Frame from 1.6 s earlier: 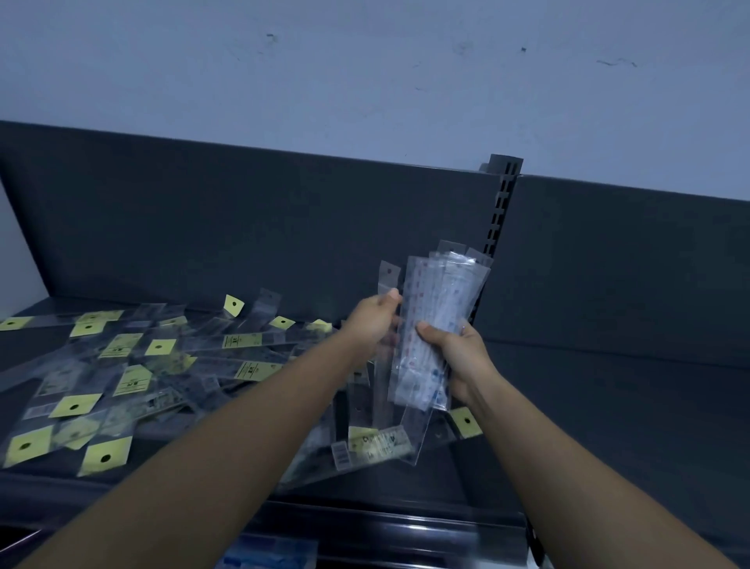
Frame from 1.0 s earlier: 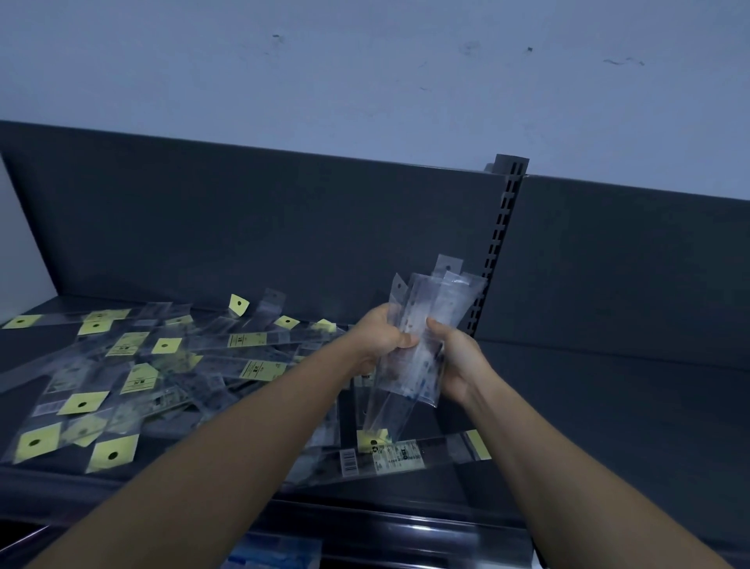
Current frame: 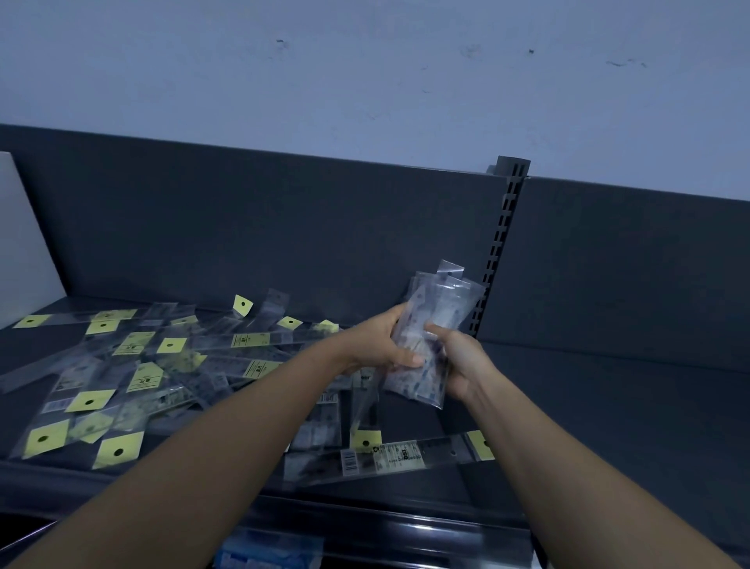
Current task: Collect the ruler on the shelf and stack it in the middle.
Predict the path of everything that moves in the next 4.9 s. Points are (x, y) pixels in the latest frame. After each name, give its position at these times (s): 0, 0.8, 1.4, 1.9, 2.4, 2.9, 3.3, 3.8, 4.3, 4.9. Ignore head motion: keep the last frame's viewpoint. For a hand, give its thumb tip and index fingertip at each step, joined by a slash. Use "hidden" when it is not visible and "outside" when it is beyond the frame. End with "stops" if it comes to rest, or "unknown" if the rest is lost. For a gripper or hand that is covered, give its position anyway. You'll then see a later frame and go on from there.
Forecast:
bundle of clear sleeved rulers: (431, 336) (429, 333) (403, 343) (381, 357) (405, 347) (425, 342) (434, 343) (417, 347) (423, 352) (418, 355)
clear sleeved ruler: hidden hidden hidden hidden hidden (373, 352) (362, 343) (369, 320) (383, 321) (379, 325)
ruler with yellow tag: hidden hidden (290, 397) (290, 397) (311, 382) (325, 392) (358, 435) stops
left hand: (423, 369)/(425, 312) (404, 306)/(398, 312) (332, 306)/(338, 315) (333, 387)/(326, 355) (348, 367)/(333, 364) (366, 343)/(375, 321) (374, 307)/(359, 314) (366, 294)/(361, 301) (356, 398)/(340, 371) (374, 371)/(352, 360)
right hand: (419, 330)/(414, 329) (420, 335)/(411, 331) (398, 344)/(393, 337) (378, 361)/(373, 354) (400, 347)/(398, 340) (416, 341)/(417, 334) (425, 344)/(425, 335) (412, 349)/(406, 338) (419, 347)/(413, 339) (416, 353)/(411, 345)

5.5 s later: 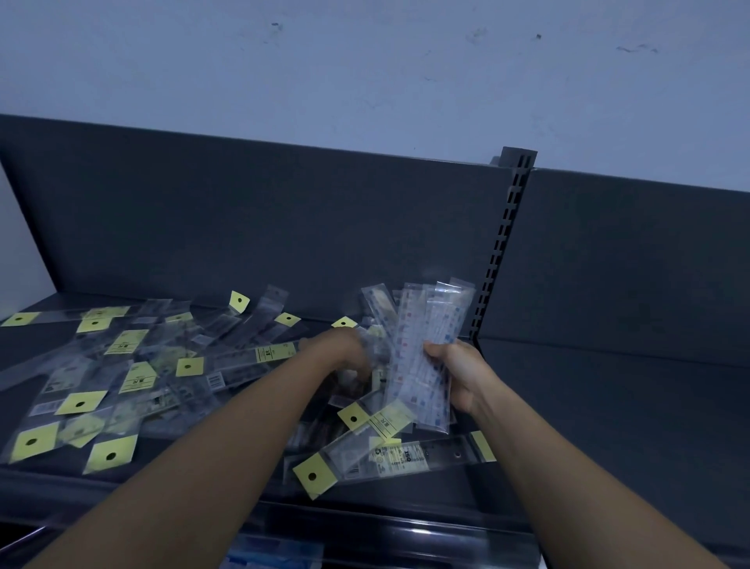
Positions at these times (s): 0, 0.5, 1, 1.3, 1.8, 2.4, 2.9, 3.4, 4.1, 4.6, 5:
bundle of clear sleeved rulers: (424, 352) (427, 353) (432, 350) (432, 350) (431, 352) (395, 336) (380, 341) (393, 327) (380, 330) (349, 352) (336, 357)
clear sleeved ruler: (384, 319) (386, 318) (397, 315) (398, 316) (396, 316) (364, 292) hidden hidden hidden hidden hidden
few clear sleeved rulers: hidden (324, 368) (308, 354) (315, 350) (308, 352) (317, 315) (328, 308) (326, 293) (360, 328) hidden hidden
left hand: (362, 370)/(354, 364) (344, 361)/(336, 350) (331, 321)/(320, 318) (329, 313)/(317, 316) (314, 315)/(300, 315) (304, 293)/(295, 294) (310, 306)/(305, 299) (314, 295)/(314, 293) (360, 363)/(363, 308) (257, 442)/(266, 400) (250, 385)/(254, 383)
right hand: (421, 350)/(416, 343) (424, 348)/(421, 340) (428, 346)/(427, 338) (427, 345)/(426, 338) (423, 348)/(422, 341) (393, 333)/(389, 328) (374, 342)/(367, 332) (387, 323)/(386, 313) (373, 324)/(369, 324) (341, 349)/(343, 350) (328, 351)/(332, 346)

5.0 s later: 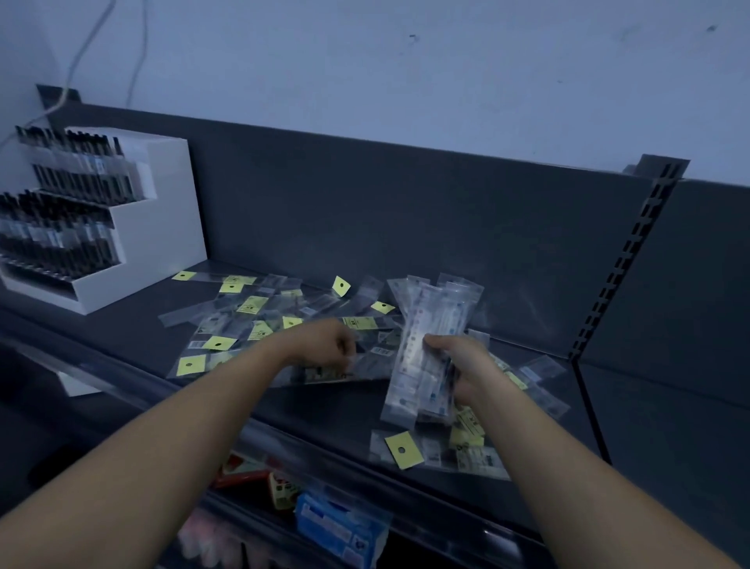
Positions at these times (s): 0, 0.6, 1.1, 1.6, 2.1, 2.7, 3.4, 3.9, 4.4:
bundle of clear sleeved rulers: (427, 350) (463, 345) (471, 354) (455, 351) (457, 352) (474, 346) (461, 349) (462, 348) (455, 337)
ruler with yellow tag: (334, 373) (348, 389) (360, 406) stops
clear sleeved ruler: hidden hidden hidden hidden (393, 356) (406, 287) (354, 334) (378, 271) (415, 289)
left hand: (347, 360)/(351, 358) (401, 341)/(403, 348) (379, 333)/(399, 324) (394, 375)/(396, 336) (382, 369)/(382, 346) (407, 249)/(397, 261) (378, 335)/(363, 324) (388, 285)/(385, 275) (437, 295)/(426, 285)
right hand: (420, 343)/(423, 339) (455, 341)/(463, 334) (465, 349)/(470, 344) (449, 348)/(453, 342) (452, 347)/(453, 343) (468, 343)/(473, 338) (457, 346)/(459, 339) (457, 344)/(460, 339) (454, 325)/(450, 321)

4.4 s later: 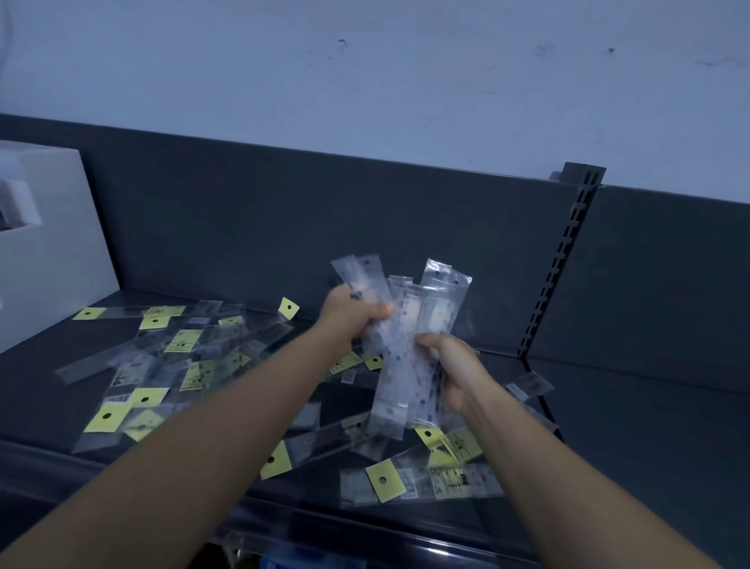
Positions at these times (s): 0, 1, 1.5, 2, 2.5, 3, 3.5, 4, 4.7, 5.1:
bundle of clear sleeved rulers: (415, 352) (381, 360) (384, 359) (359, 369) (369, 369) (390, 352) (411, 352) (454, 303) (417, 292) (363, 327)
ruler with yellow tag: hidden hidden hidden hidden (254, 365) (268, 350) (295, 403) (295, 403) (295, 403) hidden
clear sleeved ruler: hidden hidden hidden hidden hidden hidden hidden (339, 287) (340, 308) (328, 326)
left hand: (393, 311)/(381, 302) (300, 389)/(294, 370) (280, 426)/(306, 353) (272, 407)/(278, 372) (286, 370)/(283, 354) (345, 299)/(345, 296) (332, 357)/(337, 357) (324, 297)/(329, 302) (333, 306)/(338, 304) (323, 319)/(333, 314)
right hand: (413, 341)/(408, 336) (369, 358)/(377, 345) (373, 355)/(381, 342) (348, 365)/(354, 350) (358, 362)/(365, 350) (379, 346)/(391, 335) (396, 350)/(409, 339) (433, 316)/(462, 309) (394, 298)/(418, 288) (346, 327)/(349, 318)

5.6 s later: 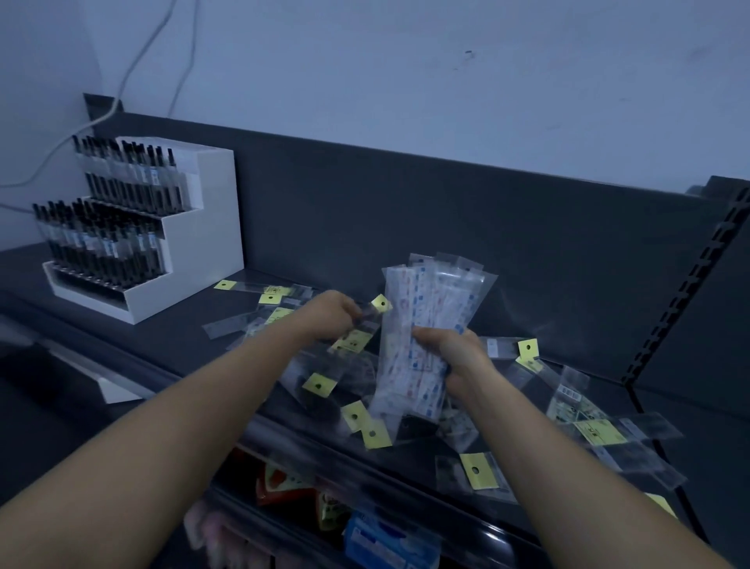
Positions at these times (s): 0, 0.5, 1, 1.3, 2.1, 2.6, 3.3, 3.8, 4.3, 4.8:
bundle of clear sleeved rulers: (425, 334) (424, 342) (426, 346) (427, 349) (445, 348) (501, 341) (555, 349) (507, 345) (534, 340) (547, 370)
few clear sleeved rulers: hidden hidden hidden (306, 374) (372, 303) (433, 348) (489, 328) (471, 325) hidden hidden
left hand: (355, 328)/(363, 323) (337, 376)/(330, 355) (343, 376)/(333, 357) (318, 398)/(325, 367) (393, 316)/(403, 297) (461, 326)/(463, 319) (503, 307)/(491, 302) (479, 302)/(473, 302) (511, 305)/(502, 294) (484, 427)/(461, 387)
right hand: (410, 334)/(421, 327) (409, 341)/(420, 332) (411, 346)/(420, 338) (411, 348)/(420, 340) (425, 344)/(434, 338) (480, 338)/(498, 328) (528, 347)/(542, 339) (485, 347)/(489, 331) (512, 341)/(525, 317) (527, 369)/(541, 349)

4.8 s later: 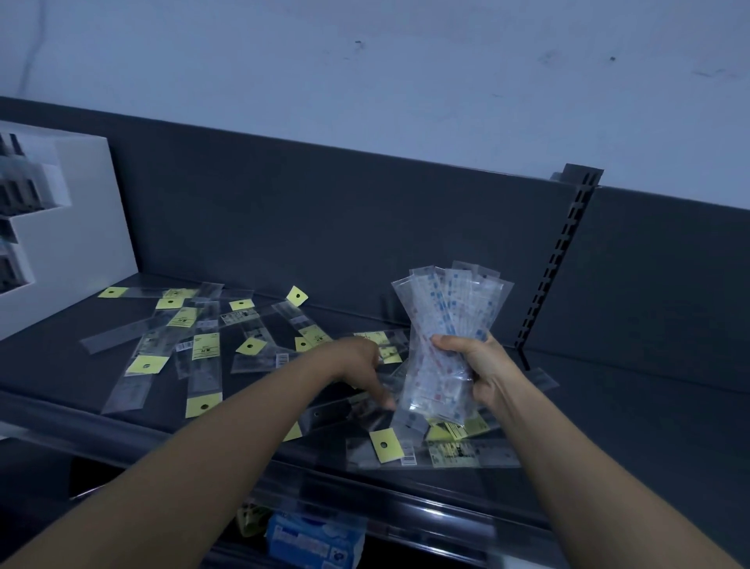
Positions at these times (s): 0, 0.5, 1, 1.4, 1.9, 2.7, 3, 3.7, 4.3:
bundle of clear sleeved rulers: (445, 343) (454, 355) (428, 347) (378, 349) (364, 345) (333, 333) (309, 330) (296, 324) (304, 304)
ruler with yellow tag: (205, 361) (205, 361) (205, 361) (205, 361) (205, 361) (174, 361) (146, 342) stops
ruler with yellow tag: (170, 333) (170, 333) (170, 333) (170, 333) (170, 333) (170, 333) (179, 326) (200, 309) (223, 347)
clear sleeved ruler: hidden hidden hidden hidden hidden hidden hidden (188, 337) (224, 270)
left hand: (394, 404)/(375, 370) (380, 367)/(372, 358) (312, 345)/(307, 328) (288, 372)/(290, 338) (272, 351)/(290, 324) (251, 334)/(258, 325) (208, 320)/(222, 306) (215, 317)/(218, 305) (221, 257)/(215, 266)
right hand: (427, 344)/(441, 325) (436, 358)/(448, 338) (413, 354)/(422, 331) (364, 355)/(372, 331) (347, 349)/(356, 329) (314, 333)/(333, 321) (291, 331)/(306, 316) (278, 325)/(293, 313) (285, 304)/(305, 291)

